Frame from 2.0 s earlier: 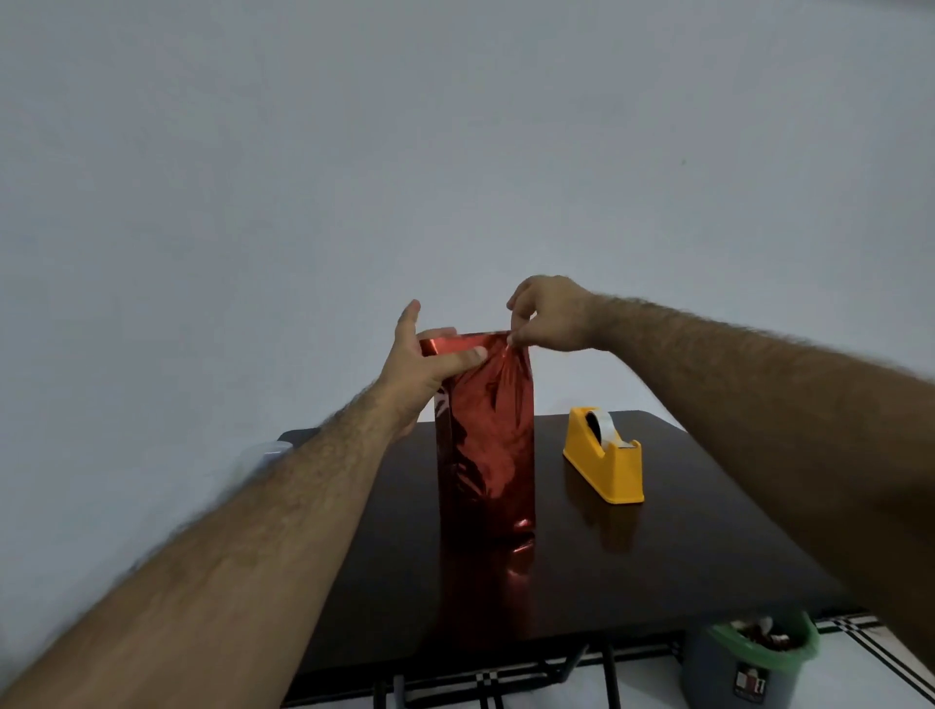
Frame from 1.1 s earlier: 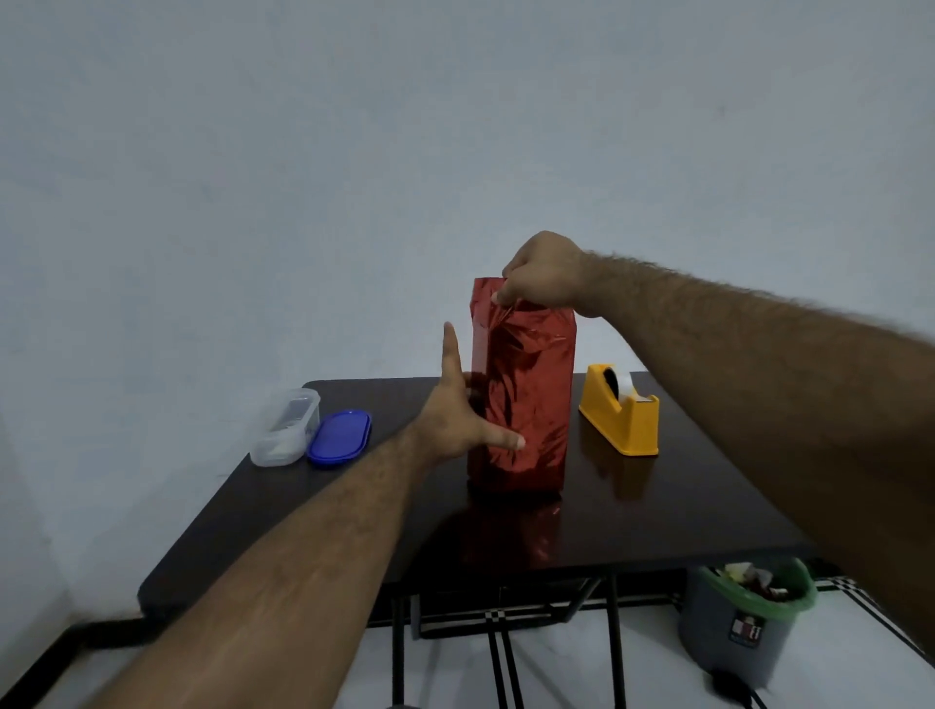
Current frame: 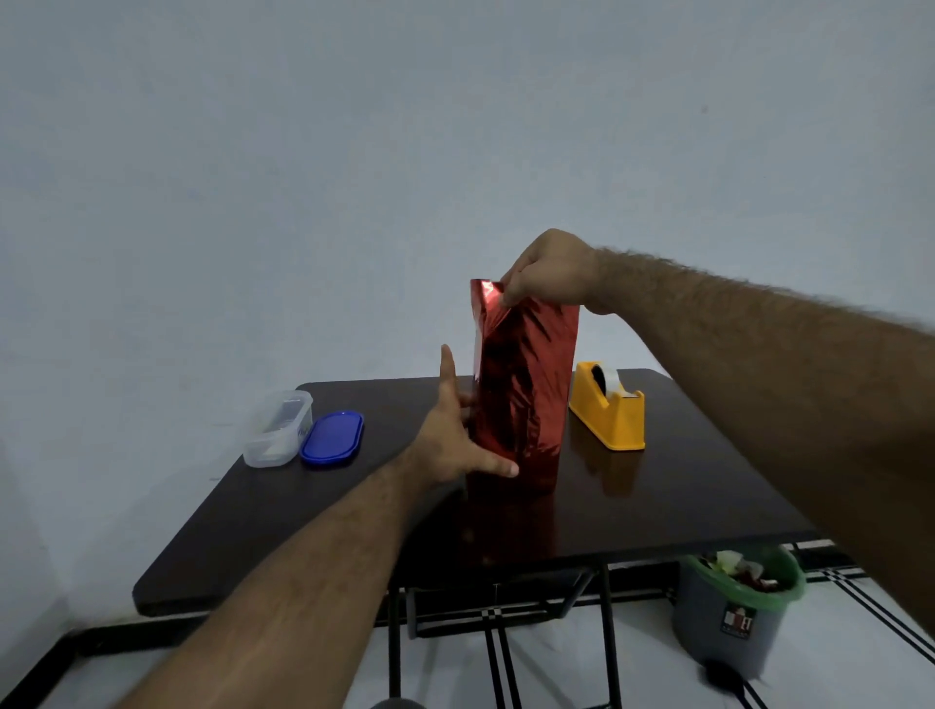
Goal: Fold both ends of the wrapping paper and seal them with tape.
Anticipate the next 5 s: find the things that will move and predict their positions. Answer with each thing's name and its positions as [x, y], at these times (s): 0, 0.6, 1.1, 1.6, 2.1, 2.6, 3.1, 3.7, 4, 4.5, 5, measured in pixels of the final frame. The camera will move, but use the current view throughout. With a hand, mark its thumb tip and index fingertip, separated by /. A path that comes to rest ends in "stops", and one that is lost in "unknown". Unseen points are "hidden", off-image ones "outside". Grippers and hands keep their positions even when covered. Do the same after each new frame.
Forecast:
box wrapped in shiny red paper: [522, 386] [518, 386] [522, 387] [516, 391] [513, 385] [507, 390] [505, 395] stops
left hand: [518, 472]/[440, 349] [523, 463]/[438, 361] [548, 298]/[523, 234] [565, 291]/[542, 222] [485, 245]/[467, 221] [465, 311]/[469, 313] [471, 314]/[476, 313] [460, 303]/[451, 290] [468, 314]/[453, 301] [480, 322]/[482, 314] [486, 328]/[494, 323]
right hand: [503, 303]/[510, 298] [503, 269]/[513, 278] [532, 405]/[564, 333] [517, 433]/[539, 395] [547, 383]/[569, 357] [516, 273]/[518, 288] [503, 329]/[510, 328] [507, 304]/[494, 266] [494, 289]/[478, 281] [484, 287]/[486, 292] [507, 351]/[504, 339]

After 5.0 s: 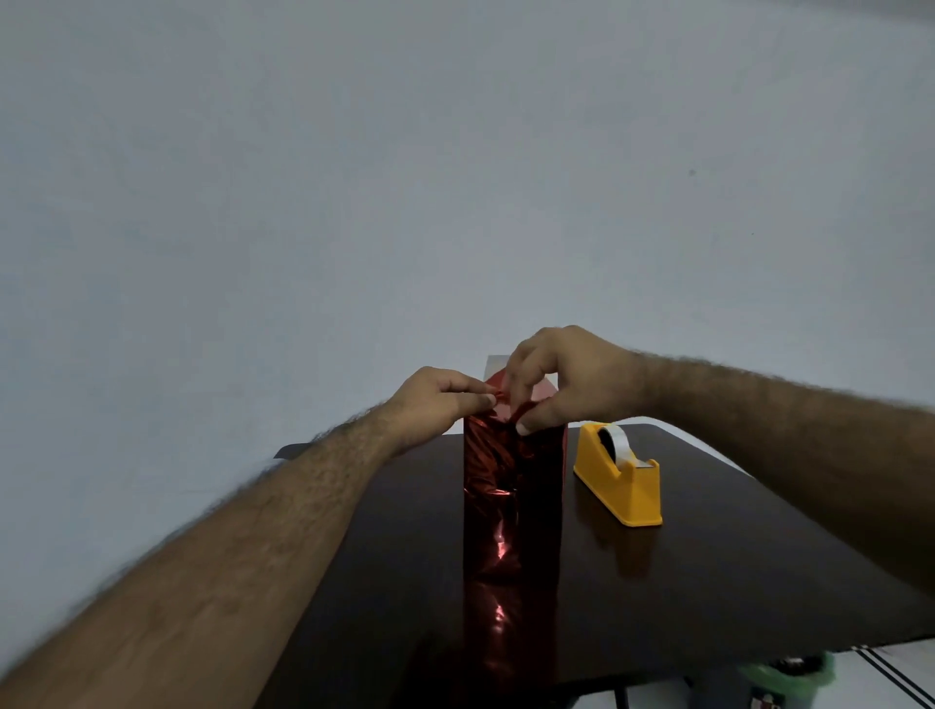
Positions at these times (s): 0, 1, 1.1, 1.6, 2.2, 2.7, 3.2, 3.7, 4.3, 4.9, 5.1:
piece of clear tape: hidden hidden hidden hidden hidden hidden hidden [646, 471] [643, 469] [511, 369] [509, 390]
left hand: [492, 399]/[499, 393] [528, 408]/[517, 401] [523, 412]/[514, 401] [518, 404]/[512, 400] [516, 405]/[514, 403] [516, 399]/[514, 403] [508, 391]/[507, 406] [511, 391]/[508, 405] [513, 391]/[509, 413] [519, 399]/[515, 403] [517, 402]/[514, 406]
right hand: [518, 430]/[515, 417] [576, 389]/[553, 371] [595, 366]/[573, 355] [640, 439]/[653, 450] [647, 466]/[659, 471] [647, 471]/[657, 462] [664, 476]/[669, 469] [656, 473]/[654, 486] [651, 467]/[646, 482] [518, 360]/[514, 366] [511, 381]/[513, 386]

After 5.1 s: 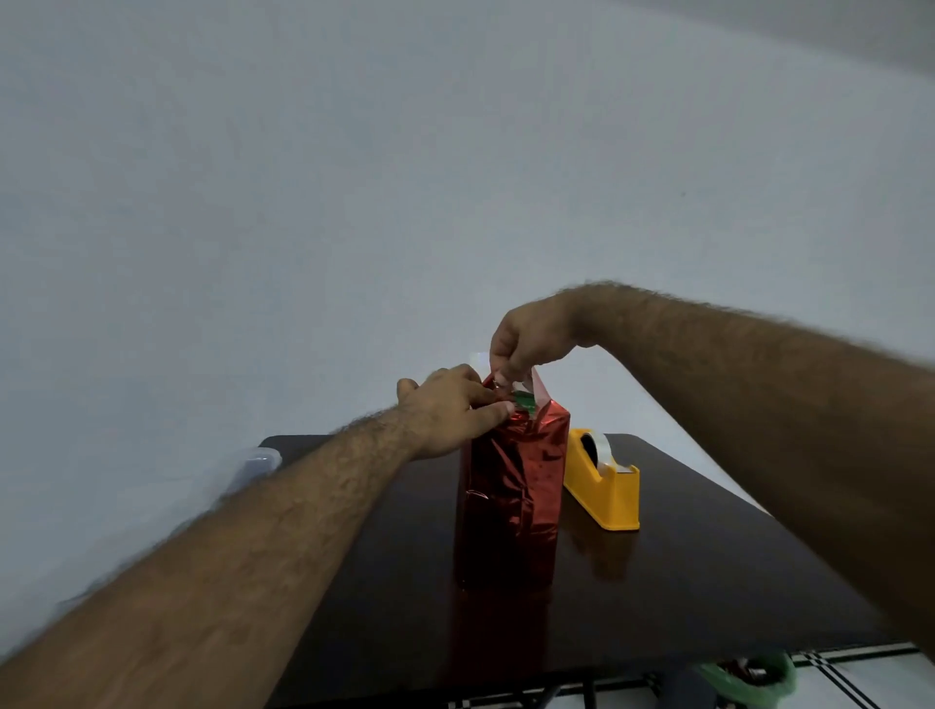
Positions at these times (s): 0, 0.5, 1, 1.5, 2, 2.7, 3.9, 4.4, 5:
piece of clear tape: [501, 387] [507, 401] [514, 402] hidden hidden hidden hidden hidden hidden
left hand: [508, 399]/[504, 404] [509, 397]/[501, 412] [512, 396]/[506, 408] [513, 395]/[507, 403] [546, 402]/[539, 394] [561, 426]/[526, 376] [540, 390]/[532, 392] [539, 438]/[532, 432] [512, 428]/[517, 417]
right hand: [503, 379]/[505, 384] [508, 402]/[519, 398] [508, 402]/[530, 386] [513, 353]/[513, 348] [585, 377]/[561, 387] [531, 395]/[516, 388] [549, 379]/[514, 398] [537, 402]/[513, 387] [526, 398]/[510, 381]

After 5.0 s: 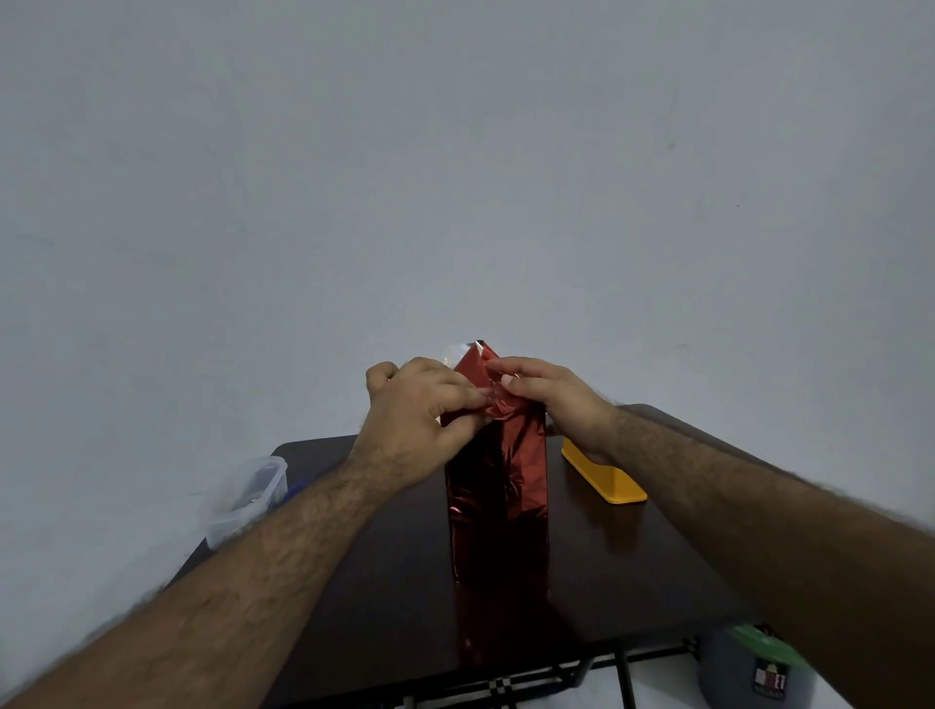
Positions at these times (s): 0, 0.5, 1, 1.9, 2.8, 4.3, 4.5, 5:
left hand: [486, 414]/[492, 402] [490, 417]/[488, 402] [466, 335]/[484, 378] [503, 402]/[479, 351] [502, 396]/[483, 354] [504, 406]/[488, 371] stops
right hand: [504, 382]/[488, 366] [495, 391]/[480, 366] [499, 391]/[493, 361] [497, 392]/[489, 371] [503, 396]/[485, 380] [623, 441]/[637, 437] [624, 424]/[633, 423] [621, 450]/[646, 457]

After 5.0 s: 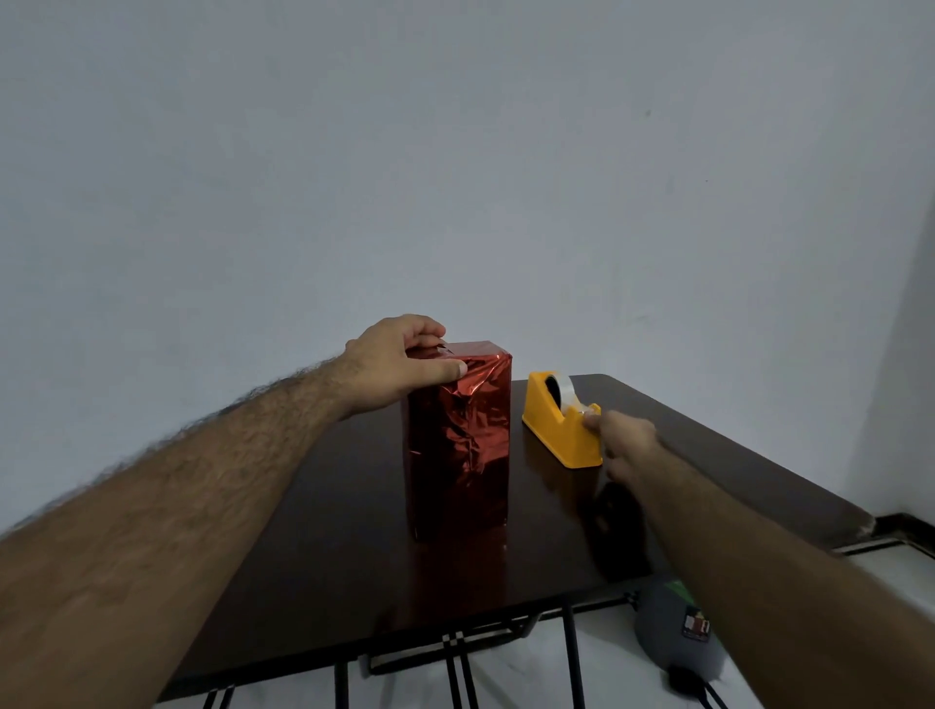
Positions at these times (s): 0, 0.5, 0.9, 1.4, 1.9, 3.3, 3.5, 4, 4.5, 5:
box wrapped in shiny red paper: [457, 440] [460, 439] [460, 442] [456, 442] [458, 444] [452, 437] [454, 441] [459, 437] [454, 437] [451, 418]
piece of clear tape: [584, 414] [570, 404] [456, 326] [440, 350] [447, 353] hidden hidden hidden hidden hidden
left hand: [466, 368]/[445, 332] [466, 372]/[445, 335] [468, 368]/[444, 331] [466, 365]/[450, 345] [466, 364]/[438, 320] [455, 357]/[439, 317] [464, 372]/[457, 338] [444, 328]/[459, 339] [437, 334]/[410, 299] [483, 359]/[386, 307]
right hand: [581, 415]/[604, 423] [573, 399]/[569, 411] [459, 313]/[458, 319] [439, 346]/[442, 345] [441, 352]/[458, 322] [466, 307]/[493, 328] [511, 289]/[478, 333] [484, 329]/[476, 346] [473, 340]/[471, 332] [447, 379]/[507, 320]

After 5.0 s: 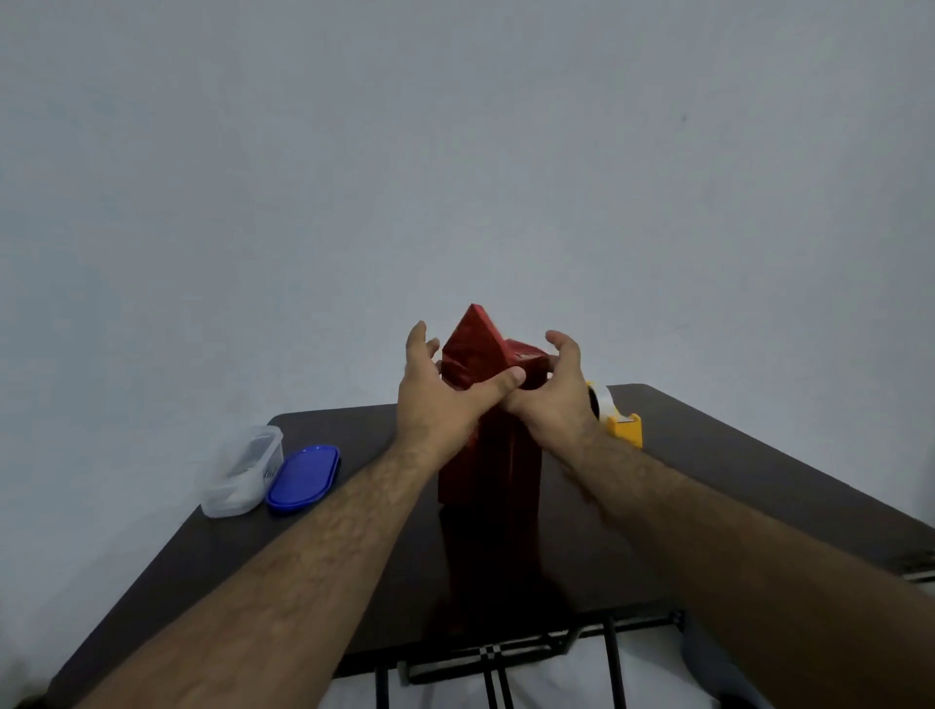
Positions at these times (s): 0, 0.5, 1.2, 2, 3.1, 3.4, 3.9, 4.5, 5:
box wrapped in shiny red paper: [491, 428] [460, 403] [461, 394] [459, 407] [463, 400] stops
left hand: [522, 371]/[427, 321] [438, 357]/[446, 314] [438, 327]/[437, 324] [451, 311]/[452, 321] [447, 301]/[453, 318] [441, 309]/[444, 322] [447, 315]/[446, 324] [450, 312]/[453, 321] [448, 307]/[452, 322]
right hand: [487, 391]/[544, 331] [448, 344]/[469, 329] [477, 335]/[465, 322] [476, 299]/[483, 278] [467, 312]/[461, 307] [467, 295]/[466, 304] [466, 281]/[471, 286] [463, 323]/[462, 317] [470, 284]/[471, 298]

